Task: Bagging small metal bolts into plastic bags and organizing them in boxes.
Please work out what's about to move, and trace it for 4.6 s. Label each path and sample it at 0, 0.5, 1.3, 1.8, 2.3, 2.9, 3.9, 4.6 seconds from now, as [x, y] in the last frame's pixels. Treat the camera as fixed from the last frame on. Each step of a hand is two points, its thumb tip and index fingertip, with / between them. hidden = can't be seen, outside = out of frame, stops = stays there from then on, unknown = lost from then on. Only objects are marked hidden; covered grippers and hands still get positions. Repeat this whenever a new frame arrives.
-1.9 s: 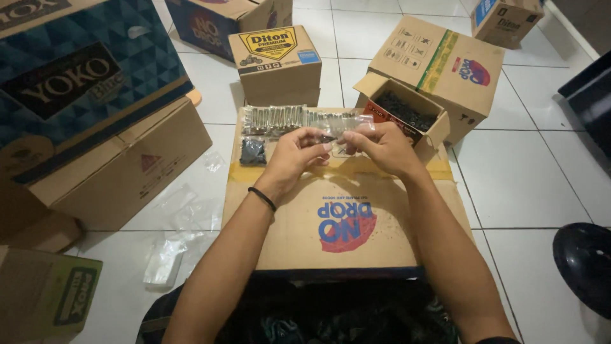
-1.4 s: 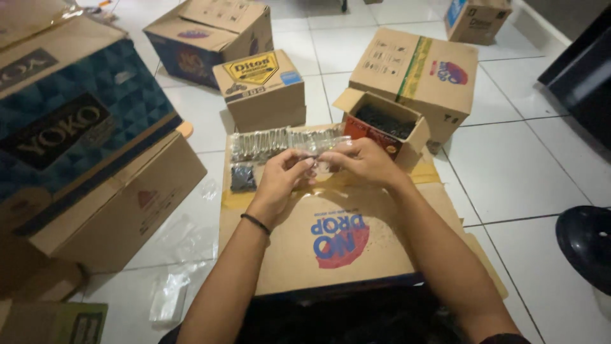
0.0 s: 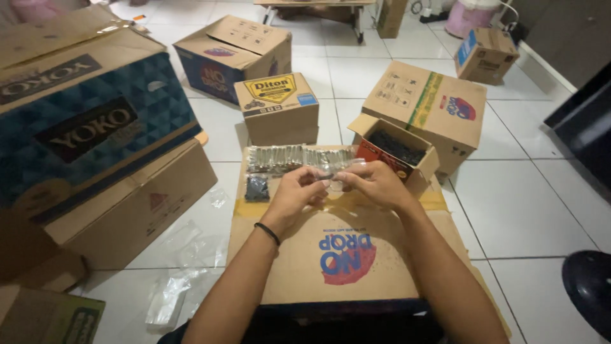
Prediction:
left hand: [330, 184]/[326, 177] [332, 187]/[329, 182] [318, 171]/[325, 176] [332, 186]/[331, 178] [325, 172]/[326, 169] stops
right hand: [339, 177]/[335, 181] [340, 178]/[336, 182] [341, 178]/[338, 182] [347, 185]/[333, 176] [352, 187]/[329, 166] [343, 182]/[330, 166] stops

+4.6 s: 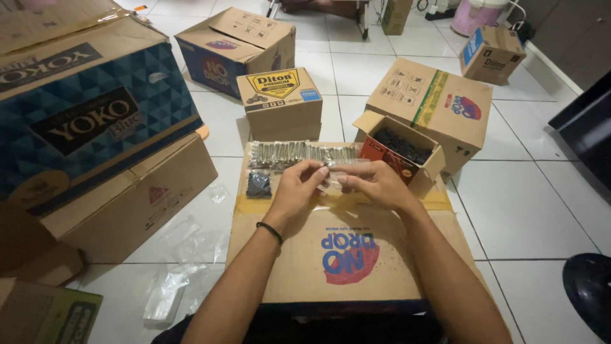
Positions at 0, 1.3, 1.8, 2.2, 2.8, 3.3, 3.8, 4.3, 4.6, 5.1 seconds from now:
small clear plastic bag with black screws: [337, 176] [341, 160] [342, 159] [341, 157] [326, 156] [327, 158] [327, 157] [329, 159] stops
left hand: [329, 171]/[331, 169] [326, 165]/[324, 160] [324, 163]/[324, 159] [323, 161]/[323, 156] [314, 160]/[314, 155] [316, 160]/[316, 158] stops
right hand: [341, 181]/[331, 165] [395, 139]/[402, 141] [384, 144]/[396, 150] [388, 143]/[395, 148] [386, 147]/[394, 151] [388, 147]/[391, 145] [391, 145]/[394, 145] [397, 147]/[394, 142] [393, 148]/[394, 147] [389, 149]/[392, 144]

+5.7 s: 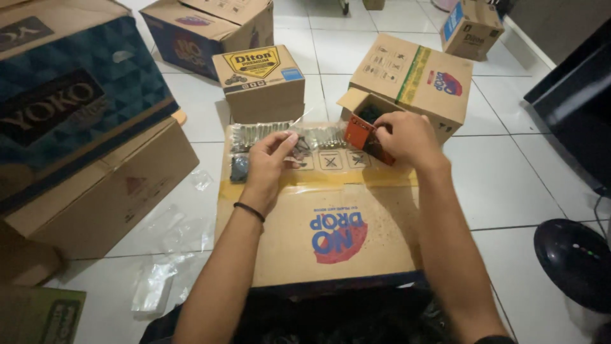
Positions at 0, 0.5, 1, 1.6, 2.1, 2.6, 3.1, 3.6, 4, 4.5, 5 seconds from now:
small clear plastic bag with black screws: [307, 136] [307, 132] [308, 135] [311, 135] [315, 138] [311, 138] [329, 141] [322, 140] [323, 141] [322, 167] [324, 177]
left hand: [295, 138]/[294, 136] [296, 134]/[295, 131] [296, 137]/[295, 134] [297, 138]/[298, 136] [302, 140]/[301, 138] [297, 139]/[297, 134] [308, 147]/[310, 141] [305, 143]/[305, 138] [306, 145]/[306, 140] [328, 181]/[324, 161] [330, 194]/[332, 178]
right hand: [379, 128]/[375, 126] [367, 129]/[371, 115] [366, 131]/[371, 106] [380, 127]/[377, 109] [379, 129]/[377, 108] [367, 111]/[379, 95] [357, 115]/[368, 99] [341, 128]/[345, 111] [343, 131]/[343, 110] [343, 135]/[341, 111] [335, 140]/[336, 117]

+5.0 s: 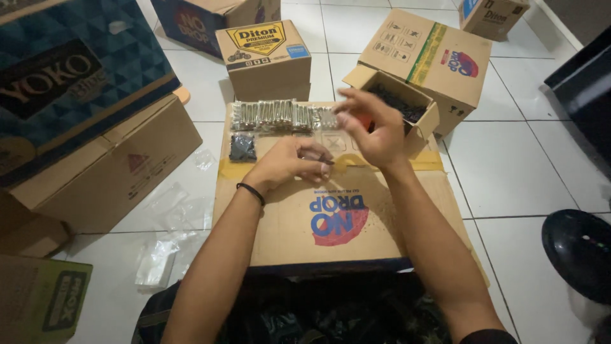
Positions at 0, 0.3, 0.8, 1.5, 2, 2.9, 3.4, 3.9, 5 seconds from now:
small clear plastic bag with black screws: [325, 156] [320, 143] [322, 130] [318, 133] [316, 130] [316, 135] [323, 136] [322, 129] [319, 126]
left hand: [329, 173]/[333, 158] [325, 147]/[321, 128] [322, 138]/[323, 126] [317, 134]/[314, 129] [315, 131]/[310, 126] [315, 134]/[314, 127] [320, 139]/[318, 130] [317, 141]/[316, 132] [311, 129]/[307, 117]
right hand: [336, 117]/[338, 92] [366, 93]/[362, 84] [327, 124]/[326, 120] [322, 131]/[320, 127] [319, 134]/[317, 124] [322, 138]/[321, 131] [326, 137]/[325, 133] [325, 141]/[325, 135] [321, 134]/[319, 125]

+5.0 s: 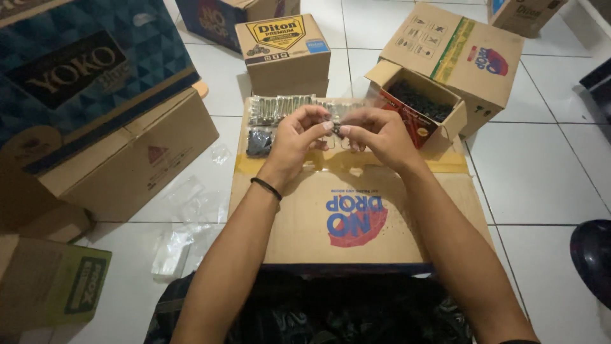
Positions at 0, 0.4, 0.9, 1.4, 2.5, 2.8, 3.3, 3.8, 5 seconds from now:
right hand: [342, 131]/[339, 122] [340, 132]/[337, 122] [341, 134]/[341, 127] [339, 134]/[338, 127] [349, 118]/[346, 117] [350, 120]/[349, 118] [346, 125]/[344, 117] [347, 127]/[347, 120] [339, 131]/[340, 138]

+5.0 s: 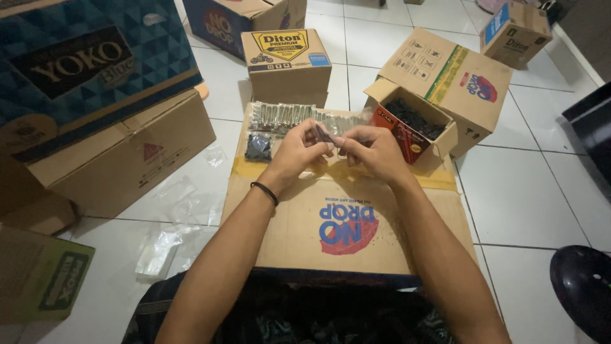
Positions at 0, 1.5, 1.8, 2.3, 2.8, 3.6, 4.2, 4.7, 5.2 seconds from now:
left hand: [330, 147]/[330, 133] [315, 118]/[314, 116] [318, 122]/[320, 120] [316, 121]/[319, 120] [318, 122]/[321, 123] stops
right hand: [337, 142]/[338, 149] [360, 117]/[365, 106] [365, 118]/[369, 112] [366, 114]/[365, 115] [362, 116]/[363, 117] [363, 116]/[363, 118] [364, 117]/[363, 118] [366, 117]/[365, 118] [365, 116]/[370, 114]

